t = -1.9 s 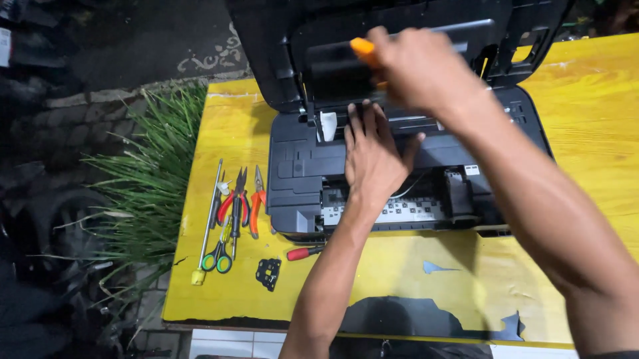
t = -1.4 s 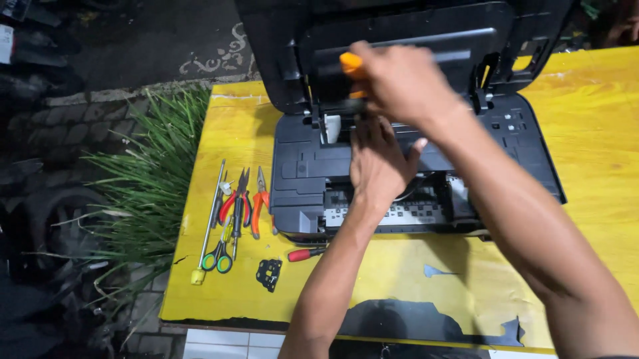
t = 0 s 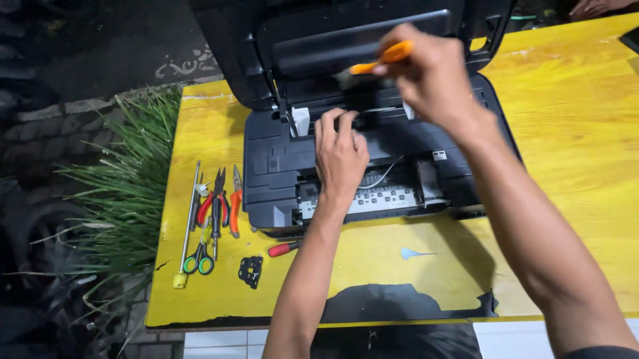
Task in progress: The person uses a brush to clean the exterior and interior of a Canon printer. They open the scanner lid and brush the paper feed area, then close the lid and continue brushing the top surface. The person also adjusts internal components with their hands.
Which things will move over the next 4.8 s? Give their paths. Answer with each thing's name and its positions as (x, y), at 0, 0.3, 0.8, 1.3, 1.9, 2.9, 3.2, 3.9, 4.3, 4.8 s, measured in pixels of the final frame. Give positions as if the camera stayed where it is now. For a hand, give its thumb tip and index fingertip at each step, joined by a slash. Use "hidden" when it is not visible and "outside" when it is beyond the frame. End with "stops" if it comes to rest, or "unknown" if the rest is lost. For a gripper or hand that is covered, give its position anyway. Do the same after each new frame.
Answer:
orange-handled paintbrush with blue band: (371, 68) (386, 74) (382, 71) (419, 138) (363, 157) (354, 118) (370, 115) (403, 137) (345, 105) (299, 106)
white plastic paper guide: (301, 121) (301, 121) (301, 121) (301, 121) (301, 121) (321, 116) (337, 113) (342, 114) stops
left hand: (348, 134)/(354, 112) (369, 127)/(354, 116) (372, 130)/(357, 115) (350, 138)/(312, 126) (339, 140)/(311, 131) (340, 135)/(331, 126) (357, 139)/(348, 127) (357, 139)/(347, 126) (375, 150)/(356, 129) (384, 163)/(378, 143)
right hand: (391, 68)/(383, 59) (407, 75)/(396, 66) (397, 68)/(398, 53) (424, 90)/(417, 105) (329, 128)/(341, 140) (306, 105)/(319, 103) (324, 100)/(341, 101) (374, 99)/(387, 115) (315, 79)/(334, 83) (287, 100)/(295, 91)

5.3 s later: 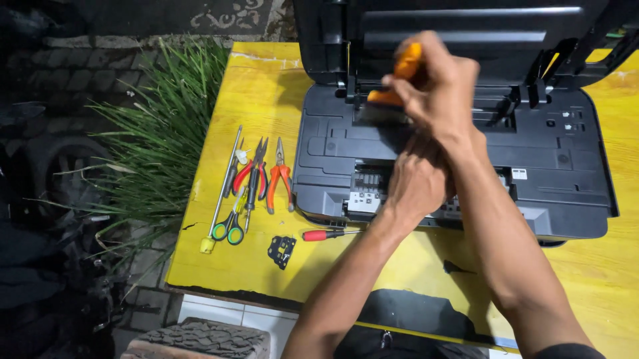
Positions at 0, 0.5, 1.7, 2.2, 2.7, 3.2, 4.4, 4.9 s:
orange-handled paintbrush with blue band: (391, 92) (386, 99) (404, 87) (400, 96) (431, 75) (493, 109) (501, 98) (499, 100)
left hand: (441, 170)/(448, 147) (449, 166)/(451, 151) (459, 161)/(456, 140) (459, 162)/(456, 147) (462, 159)/(456, 143) (463, 156)/(454, 128) (484, 173)/(465, 135) (478, 170)/(460, 141)
right hand: (382, 81)/(399, 62) (383, 94)/(394, 90) (410, 84)/(421, 82) (399, 85)/(415, 80) (440, 78)/(455, 71) (487, 99)/(500, 85) (508, 94)/(518, 89) (517, 100)/(513, 95)

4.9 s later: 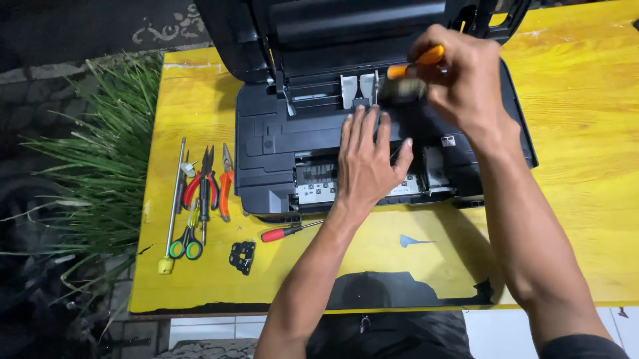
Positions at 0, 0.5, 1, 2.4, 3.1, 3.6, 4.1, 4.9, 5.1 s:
orange-handled paintbrush with blue band: (407, 72) (408, 78) (405, 83) (430, 104) (473, 117) (471, 116) (309, 138) (246, 107) (223, 96)
left hand: (408, 143)/(388, 117) (409, 141)/(389, 117) (385, 140)/(380, 110) (384, 145)/(383, 127) (469, 199)/(460, 168) (462, 199)/(454, 175) (467, 200)/(457, 165) (432, 183)/(423, 150) (417, 178)/(411, 144)
right hand: (425, 70)/(417, 65) (399, 58)/(412, 44) (401, 69)/(408, 57) (443, 98)/(436, 66) (481, 100)/(476, 97) (489, 97)/(486, 90) (305, 140)/(299, 122) unknown

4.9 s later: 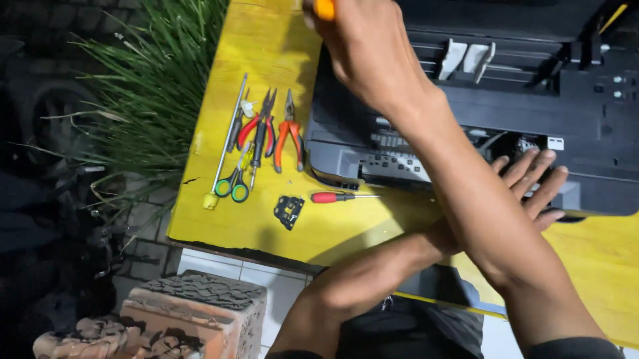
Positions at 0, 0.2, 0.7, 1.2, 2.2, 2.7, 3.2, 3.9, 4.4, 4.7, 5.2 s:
orange-handled paintbrush with blue band: (358, 54) (339, 34) (321, 87) (322, 110) (478, 79) (451, 50) (428, 91) (431, 83) (478, 55) (482, 75) (545, 58)
left hand: (509, 188)/(512, 150) (496, 178)/(502, 140) (389, 166)/(354, 134) (364, 166)/(352, 139) unknown

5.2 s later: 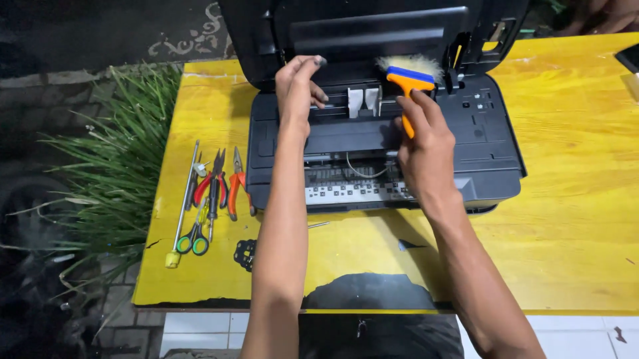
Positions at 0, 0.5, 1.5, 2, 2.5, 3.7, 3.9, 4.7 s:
orange-handled paintbrush with blue band: (409, 86) (415, 80) (327, 82) (264, 47) (330, 62) (371, 135) (367, 137) (392, 121)
left hand: (317, 61)/(325, 65) (321, 59)/(326, 77) (344, 148)/(326, 130) (341, 150)/(323, 129) (342, 148)/(327, 130) (309, 103)/(279, 89) (305, 101)/(286, 93) (305, 98)/(284, 92)
right hand: (415, 131)/(401, 99) (414, 114)/(412, 89) (364, 86)/(339, 81) (304, 51)/(286, 45) (340, 67)/(322, 37) (372, 176)/(359, 171) (373, 185)/(358, 180) (395, 167)/(389, 152)

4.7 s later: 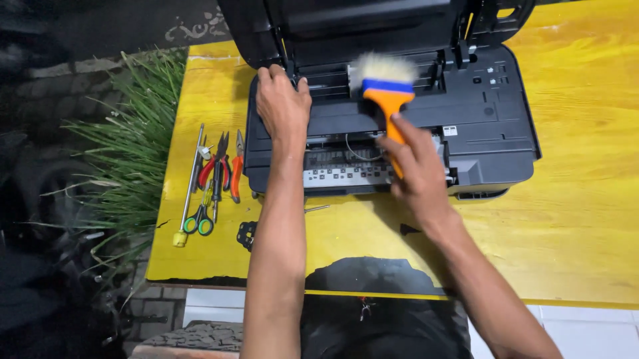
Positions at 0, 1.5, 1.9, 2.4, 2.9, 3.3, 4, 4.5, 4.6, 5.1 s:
orange-handled paintbrush with blue band: (388, 102) (356, 169) (359, 196) (408, 225) (398, 216) (374, 219) (241, 207) (199, 162) (189, 151) (193, 140)
left hand: (302, 79)/(280, 73) (301, 77)/(281, 74) (301, 77)/(282, 76) (324, 72)/(316, 101) (401, 221)/(399, 217) (386, 223)/(387, 217) (262, 226)/(227, 216) (206, 184)/(201, 165) (195, 171)/(188, 151) (197, 159)/(184, 141)
right hand: (393, 150)/(384, 135) (386, 219)/(378, 209) (410, 240)/(400, 225) (460, 236)/(449, 228) (435, 220)/(452, 203) (395, 227)/(396, 212) (275, 236)/(260, 216) (227, 227)/(223, 207) (236, 221)/(231, 208) (242, 235)/(236, 223)

